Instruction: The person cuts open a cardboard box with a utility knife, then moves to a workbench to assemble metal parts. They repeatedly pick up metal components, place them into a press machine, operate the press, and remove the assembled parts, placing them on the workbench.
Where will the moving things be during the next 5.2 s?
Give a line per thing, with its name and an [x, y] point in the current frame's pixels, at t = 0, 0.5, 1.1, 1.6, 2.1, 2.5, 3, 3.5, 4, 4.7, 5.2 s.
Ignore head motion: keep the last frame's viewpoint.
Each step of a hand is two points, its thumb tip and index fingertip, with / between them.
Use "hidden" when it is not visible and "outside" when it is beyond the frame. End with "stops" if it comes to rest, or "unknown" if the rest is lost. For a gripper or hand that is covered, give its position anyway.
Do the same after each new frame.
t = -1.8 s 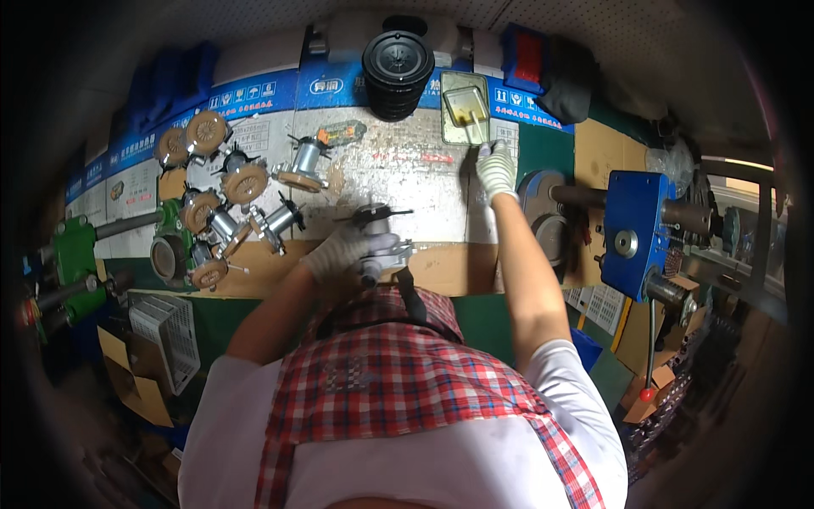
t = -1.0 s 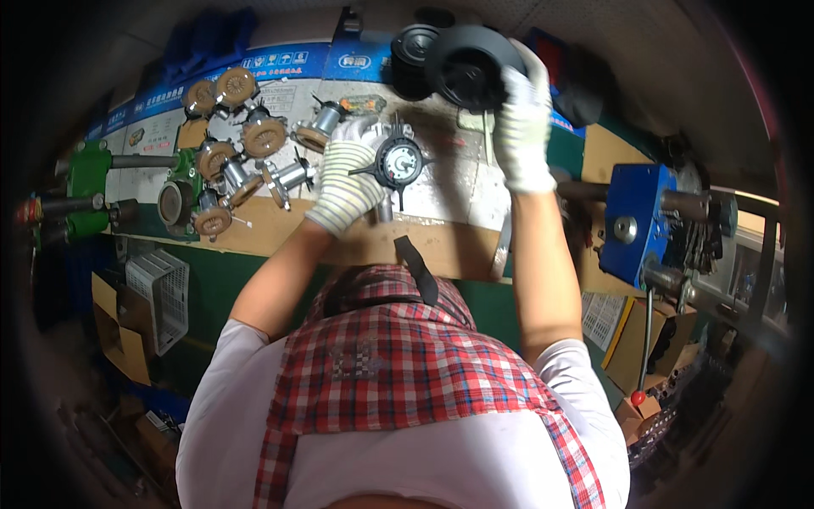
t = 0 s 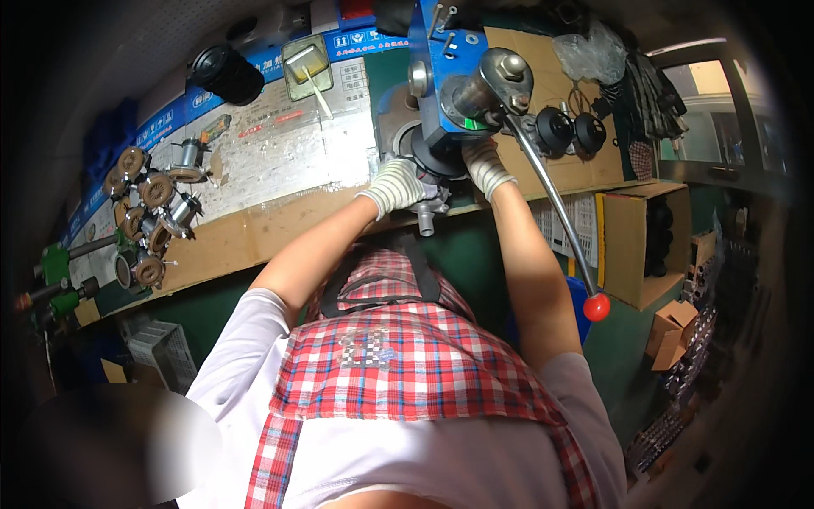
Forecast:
metal pump housing with black spoked top: [430, 191] [429, 162] [426, 157] [427, 160] [426, 160] [426, 162] [423, 158] [370, 168] [279, 182] [390, 212] [521, 164]
round black plastic cover: [438, 153] [435, 142] [433, 127] [437, 121] [435, 121] [424, 130] [424, 124] [389, 176] [328, 222] [432, 219] [537, 147]
steel press lever with red knob: [557, 206] [557, 206] [557, 206] [521, 190] [509, 166] [491, 155] [523, 194] [557, 211] stops
left hand: [433, 192]/[411, 187] [440, 152]/[434, 128] [442, 154]/[429, 105] [444, 150]/[427, 104] [443, 151]/[426, 111] [433, 162]/[409, 108] [421, 127]/[396, 130] [374, 195]/[351, 168] [245, 219]/[267, 191] [310, 231]/[336, 228] [299, 225]/[311, 219]
right hand: [467, 139]/[481, 143] [472, 127]/[478, 124] [459, 119]/[460, 115] [513, 219]/[524, 220] [505, 198]/[509, 206] [484, 172]/[490, 171] [517, 229]/[508, 226] [390, 191]/[395, 181] [311, 237]/[306, 199] [446, 212]/[441, 209] [566, 157]/[538, 156]

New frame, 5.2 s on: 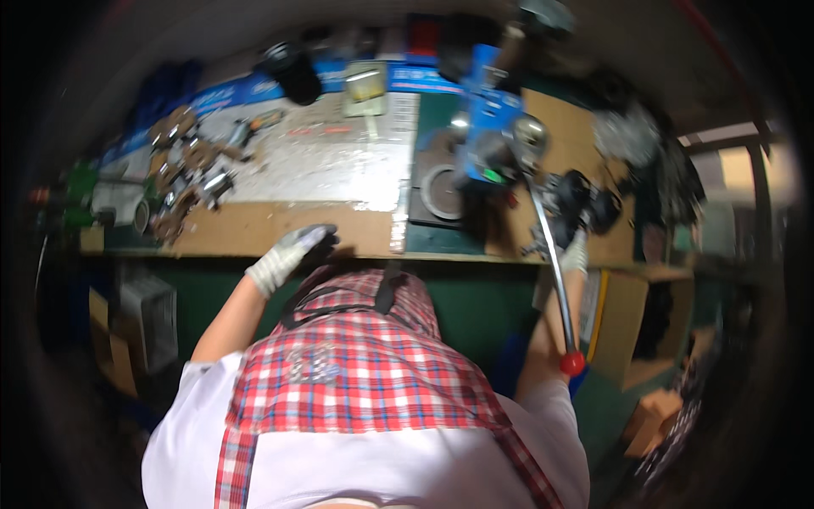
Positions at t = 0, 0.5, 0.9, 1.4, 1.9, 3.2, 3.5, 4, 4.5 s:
metal pump housing with black spoked top: [214, 186] [222, 179] [289, 196] [314, 221] [321, 225] [304, 181] [259, 166] [261, 157] [329, 178]
round black plastic cover: [281, 60] [281, 60] [281, 60] [281, 60] [281, 60] [281, 60] [281, 60] [289, 55] [309, 166]
pale oil brush: [370, 117] [370, 117] [370, 117] [388, 107] [375, 133] [341, 111] [379, 102] [379, 108] [378, 115]
left hand: [326, 227]/[339, 225] [213, 173]/[191, 176] [278, 184]/[282, 183] [287, 237]/[282, 215] [308, 239]/[324, 203] [309, 175]/[304, 179] [257, 172]/[273, 151] [262, 162]/[265, 150] [327, 160]/[314, 134]
right hand: [589, 234]/[563, 227] [519, 282]/[513, 288] [393, 174]/[402, 171] [403, 121]/[416, 122] [395, 158]/[390, 163] [362, 120]/[370, 125] [389, 116]/[400, 118] [297, 61]/[299, 46] [328, 134]/[340, 138]

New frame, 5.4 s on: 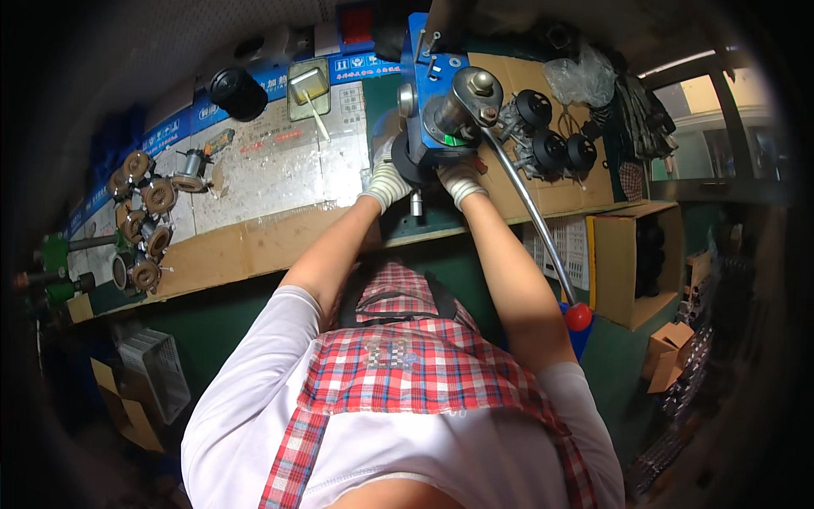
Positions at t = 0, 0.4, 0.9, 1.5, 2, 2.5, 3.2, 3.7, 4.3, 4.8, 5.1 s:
metal pump housing with black spoked top: [417, 178] [412, 180] [410, 179] [411, 182] [404, 184] [412, 164] [338, 181] [332, 197] [337, 187] stops
round black plastic cover: [417, 155] [414, 153] [421, 147] [422, 147] [398, 157] [408, 148] [366, 206] [357, 206] [360, 199] [357, 201] [352, 197]
steel press lever with red knob: [534, 214] [534, 214] [528, 217] [490, 183] [466, 174] [497, 193] [538, 220] stops
left hand: [423, 164]/[419, 143] [413, 181]/[389, 120] [426, 168]/[408, 131] [429, 173]/[412, 126] [408, 173]/[383, 155] [404, 153]/[387, 144] [367, 156]/[358, 139] [343, 177]/[345, 170] [346, 177]/[349, 175] [350, 193]/[343, 170] [346, 203]/[337, 160]
right hand: [460, 147]/[464, 140] [444, 146]/[443, 131] [550, 240]/[534, 222] [488, 219]/[492, 226] [467, 195]/[474, 193] [512, 249]/[500, 243] unknown

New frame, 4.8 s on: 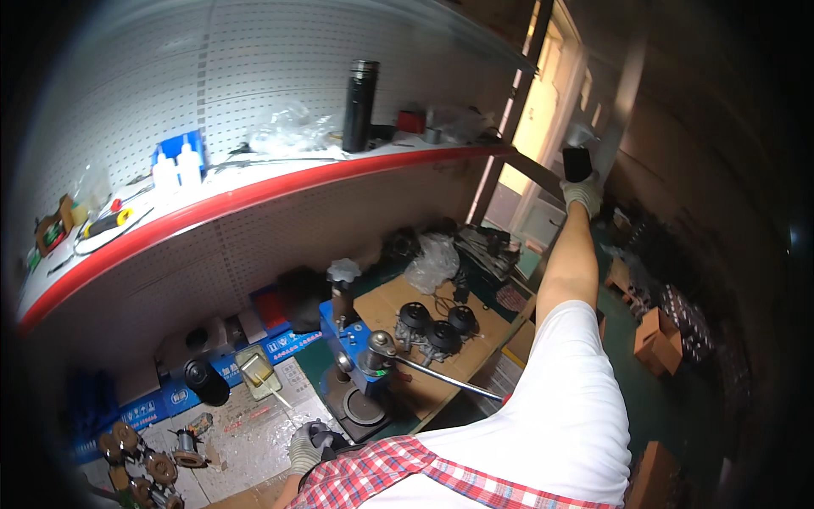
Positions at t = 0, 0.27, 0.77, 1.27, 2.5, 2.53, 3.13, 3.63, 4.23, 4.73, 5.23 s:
metal pump housing with black spoked top: [318, 436] [314, 436] [310, 435] [312, 435] [283, 436] [290, 445] [303, 441] [342, 453] [444, 407] [447, 363] hidden
round black plastic cover: [333, 444] [328, 444] [325, 441] [327, 441] [281, 425] [290, 435] [318, 467] [365, 486] [458, 388] [455, 345] hidden
black smartphone: [577, 165] [603, 178] [614, 177] [602, 169] hidden hidden hidden hidden hidden hidden hidden
left hand: [326, 439]/[312, 426] [328, 448]/[303, 420] [324, 443]/[301, 417] [327, 447]/[303, 420] [280, 433]/[270, 433] [279, 430]/[269, 428] [302, 476]/[289, 449] [353, 462]/[353, 454] [356, 443]/[369, 452] [240, 493]/[226, 493] [211, 463]/[202, 451]
right hand: [557, 179]/[588, 169] [586, 191]/[623, 189] [598, 189]/[628, 193] [586, 182]/[618, 183] [465, 141]/[461, 131] [488, 164]/[474, 153] [323, 476]/[332, 447] [382, 483]/[365, 470] [464, 377]/[464, 386] [463, 347]/[475, 345] [348, 457]/[349, 456]

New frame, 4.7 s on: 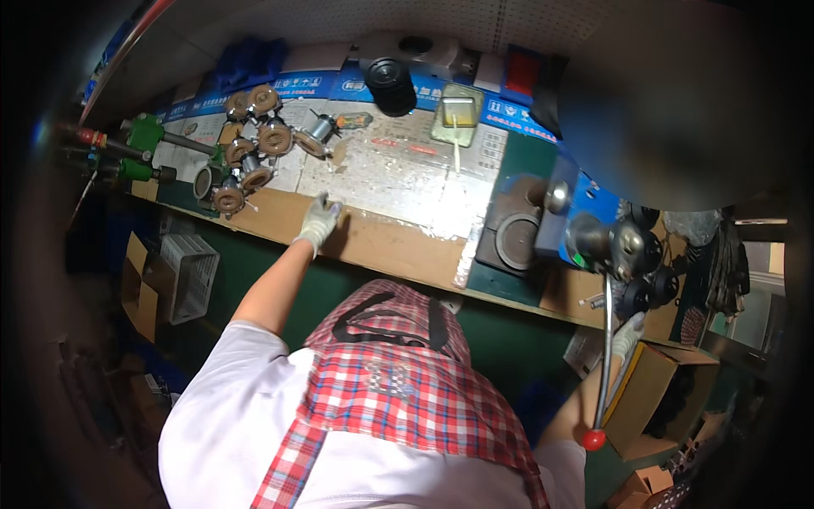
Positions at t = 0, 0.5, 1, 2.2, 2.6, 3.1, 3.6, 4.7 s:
metal pump housing with black spoked top: [317, 135] [325, 142] [381, 207] [375, 190] [352, 183] [326, 170] [346, 166] [522, 256]
round black plastic cover: [387, 75] [387, 75] [387, 75] [387, 75] [387, 75] [384, 76] [368, 134] [534, 238]
pale oil brush: [457, 145] [457, 145] [467, 135] [382, 155] [460, 125] hidden hidden [460, 145]
left hand: [336, 203]/[325, 194] [335, 162]/[336, 146] [359, 248]/[371, 244] [377, 197]/[383, 188] [359, 191]/[376, 183] [332, 175]/[345, 170] [350, 166]/[345, 140] [534, 252]/[533, 223]
right hand: [634, 308]/[639, 319] [458, 264]/[460, 262] [472, 156]/[485, 159] [416, 161]/[416, 161] [470, 144]/[479, 148] [391, 97]/[397, 74] [402, 102]/[399, 102] [569, 240]/[571, 242]

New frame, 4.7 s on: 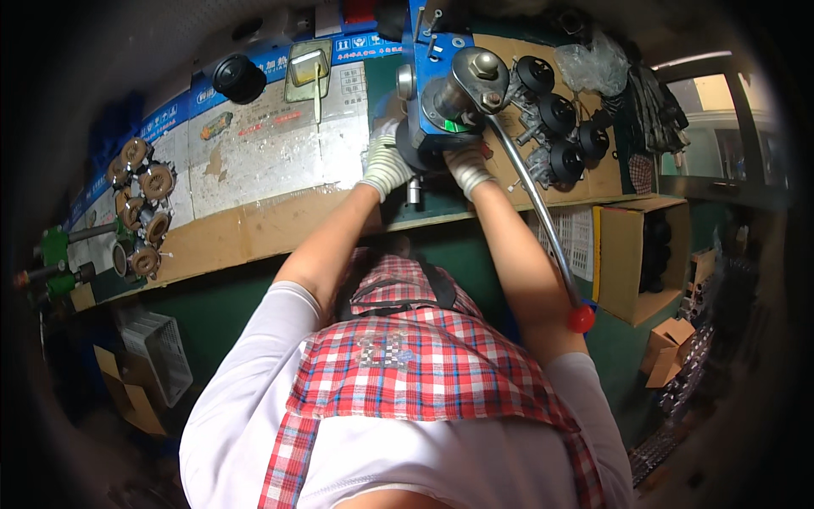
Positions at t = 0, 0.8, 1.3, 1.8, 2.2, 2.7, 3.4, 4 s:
metal pump housing with black spoked top: [417, 168] [407, 163] [413, 160] [412, 159] [410, 164] [412, 166] [362, 191] [234, 148]
round black plastic cover: [421, 145] [414, 139] [424, 128] [420, 125] [415, 130] [409, 136] [373, 184] [269, 197]
steel press lever with red knob: [539, 210] [539, 210] [539, 210] [496, 164] [485, 158] [480, 160] [538, 212] [538, 212]
left hand: [427, 158]/[414, 132] [401, 174]/[378, 120] [434, 152]/[412, 103] [429, 151]/[411, 102] [424, 161]/[403, 109] [408, 140]/[380, 131] [357, 181]/[342, 156] [242, 178]/[260, 162]
right hand: [462, 132]/[463, 133] [444, 125]/[459, 130] [513, 123]/[497, 142] [490, 202]/[496, 210] [479, 186]/[482, 193] [469, 184]/[477, 182] [373, 186]/[374, 173] [280, 204]/[251, 178]

